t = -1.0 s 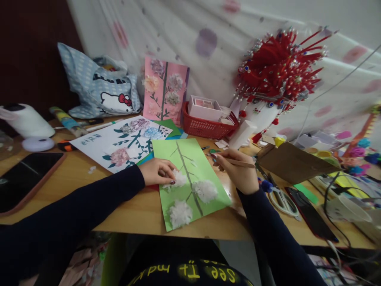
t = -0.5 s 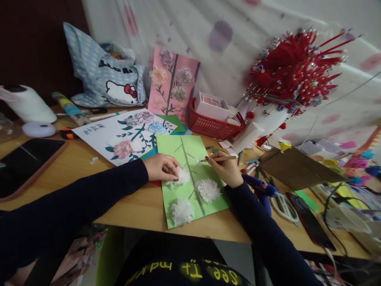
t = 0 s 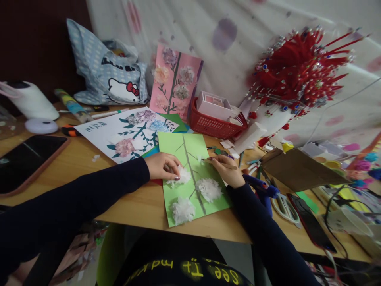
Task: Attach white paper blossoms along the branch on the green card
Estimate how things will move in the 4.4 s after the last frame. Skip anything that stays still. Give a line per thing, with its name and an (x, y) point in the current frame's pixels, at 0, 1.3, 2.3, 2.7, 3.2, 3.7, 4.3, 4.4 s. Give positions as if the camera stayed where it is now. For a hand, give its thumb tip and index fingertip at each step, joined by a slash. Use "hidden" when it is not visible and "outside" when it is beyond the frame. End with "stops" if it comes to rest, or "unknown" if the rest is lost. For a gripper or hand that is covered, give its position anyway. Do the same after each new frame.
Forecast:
wooden craft stick: (223, 164) (229, 219) (197, 205) (199, 205) (200, 203) (194, 205) stops
white tissue petal: (203, 161) (200, 189) (182, 174) stops
right hand: (210, 158)/(212, 165) (212, 205)/(208, 206) (183, 193)/(181, 196) (183, 193)/(182, 194) (184, 193)/(184, 196) (183, 195)/(183, 197) stops

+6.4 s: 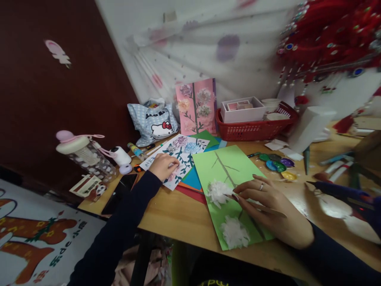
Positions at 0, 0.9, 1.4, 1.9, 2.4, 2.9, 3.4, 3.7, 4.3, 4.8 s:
wooden craft stick: (256, 207) (278, 239) (293, 243) (294, 249) (288, 248) (271, 240) (279, 244) (279, 243) (292, 216) (337, 214)
white tissue petal: hidden (231, 205) (247, 216) (252, 220) (249, 217) (238, 218) (241, 219) (240, 219) (227, 201) (236, 203)
white tissue square: hidden hidden hidden hidden hidden hidden hidden hidden (261, 197) (280, 186)
left hand: (177, 165)/(179, 166) (230, 202)/(224, 206) (260, 230)/(241, 223) (272, 251)/(244, 233) (252, 217)/(240, 229) (240, 212)/(229, 227) (240, 216)/(234, 230) (238, 214)/(235, 227) (221, 195)/(220, 209) (231, 197)/(229, 210)
right hand: (238, 197)/(235, 202) (251, 216)/(245, 226) (256, 221)/(254, 232) (257, 229)/(261, 244) (259, 229)/(257, 242) (247, 229)/(243, 230) (254, 232)/(249, 234) (256, 226)/(247, 228) (272, 200)/(269, 208) (296, 194)/(300, 206)

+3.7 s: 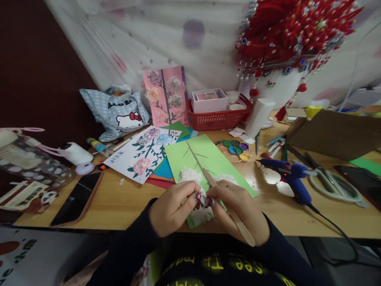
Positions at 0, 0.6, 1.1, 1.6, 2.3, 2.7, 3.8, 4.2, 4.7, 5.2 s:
wooden craft stick: (229, 210) (242, 187) (268, 179) (234, 210) (244, 216) (246, 217) (249, 210) (246, 220) (253, 194) (263, 179)
white tissue petal: (201, 197) (190, 184) (198, 184) (208, 191) (212, 198) (216, 204) (214, 202) (215, 200) (198, 185) (187, 197)
white tissue square: hidden (219, 176) (232, 164) stops
thin white tissue petal: hidden hidden hidden hidden hidden hidden hidden hidden (226, 181) (223, 169)
left hand: (199, 193)/(197, 205) (185, 179)/(184, 192) (193, 180)/(192, 192) (207, 192)/(209, 201) (214, 205)/(205, 205) (224, 217)/(209, 212) (209, 203)/(208, 214) (211, 207)/(209, 217) (191, 189)/(189, 198) (182, 198)/(180, 204)
right hand: (213, 201)/(207, 204) (228, 177)/(227, 184) (243, 169)/(246, 178) (218, 203)/(217, 209) (218, 202)/(223, 217) (220, 204)/(225, 220) (224, 199)/(226, 213) (225, 208)/(228, 220) (236, 184)/(236, 195) (254, 167)/(240, 163)

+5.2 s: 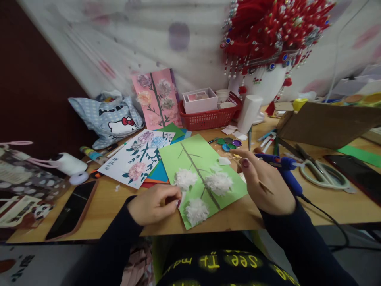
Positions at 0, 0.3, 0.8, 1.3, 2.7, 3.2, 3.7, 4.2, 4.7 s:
wooden craft stick: (252, 174) (225, 211) (207, 201) (201, 198) (223, 190) (259, 180) (302, 167) (270, 198) (220, 204)
white tissue petal: (182, 198) (189, 195) (177, 188) (175, 185) hidden hidden hidden hidden hidden
thin white tissue petal: (215, 168) (215, 168) (215, 168) (215, 168) (215, 168) (215, 168) (221, 166) (191, 173) (187, 188)
left hand: (176, 200)/(175, 206) (180, 197)/(180, 202) (173, 188)/(175, 190) (165, 186)/(175, 183) (163, 180)/(173, 165) (176, 165)/(181, 163) (221, 165)/(218, 163) (195, 172)/(189, 174) (184, 183)/(183, 185)
right hand: (243, 163)/(231, 161) (218, 199)/(209, 209) (197, 191)/(199, 201) (191, 188)/(196, 198) (217, 171)/(209, 188) unknown

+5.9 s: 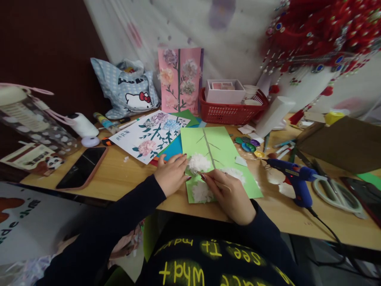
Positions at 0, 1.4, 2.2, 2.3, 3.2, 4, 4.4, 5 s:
wooden craft stick: (214, 182) (361, 188) (270, 180) (267, 182) (264, 180) (270, 190) (267, 190) (267, 186)
white tissue square: (240, 160) (240, 160) (228, 163) (232, 168) (235, 176) (237, 196) (237, 196) (237, 190)
left hand: (188, 174)/(190, 163) (243, 158)/(237, 154) (230, 157)/(215, 154) (231, 163)/(216, 158) (239, 179)/(225, 182) (250, 212)/(232, 206) (255, 218)/(233, 207) (241, 187)/(240, 202)
right hand: (205, 177)/(207, 184) outside/(329, 170) (254, 179)/(241, 175) (253, 180)/(239, 175) (246, 180)/(239, 186) (250, 195)/(248, 204) (247, 194)/(246, 203) (249, 192)/(245, 198)

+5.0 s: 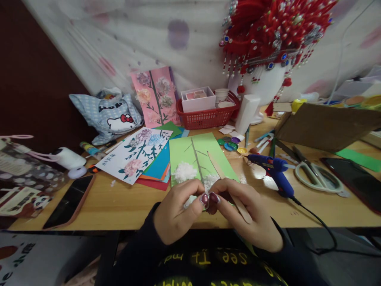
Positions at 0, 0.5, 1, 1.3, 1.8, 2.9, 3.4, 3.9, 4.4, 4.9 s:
wooden craft stick: (229, 188) (227, 186) (225, 182) (225, 182) (224, 179) (223, 186) (227, 196) (225, 199) (224, 173) (226, 178)
white tissue square: (207, 196) (205, 194) (203, 189) (204, 189) (204, 187) (206, 199) (207, 208) (206, 209) (205, 184) (206, 188)
left hand: (206, 194)/(209, 209) (202, 194)/(205, 207) (200, 189)/(201, 200) (202, 191)/(203, 199) (201, 188)/(201, 198) (205, 199)/(204, 207) (205, 207)/(202, 214) (203, 207)/(202, 214) (201, 184)/(201, 191) (197, 186)/(199, 191)
right hand: (214, 198)/(213, 203) (212, 197)/(211, 201) (209, 193)/(210, 196) (208, 192)/(210, 196) (208, 190)/(209, 195) (210, 196)/(210, 205) (213, 204)/(212, 213) (211, 210)/(209, 214) (211, 181)/(208, 188) (213, 186)/(212, 190)

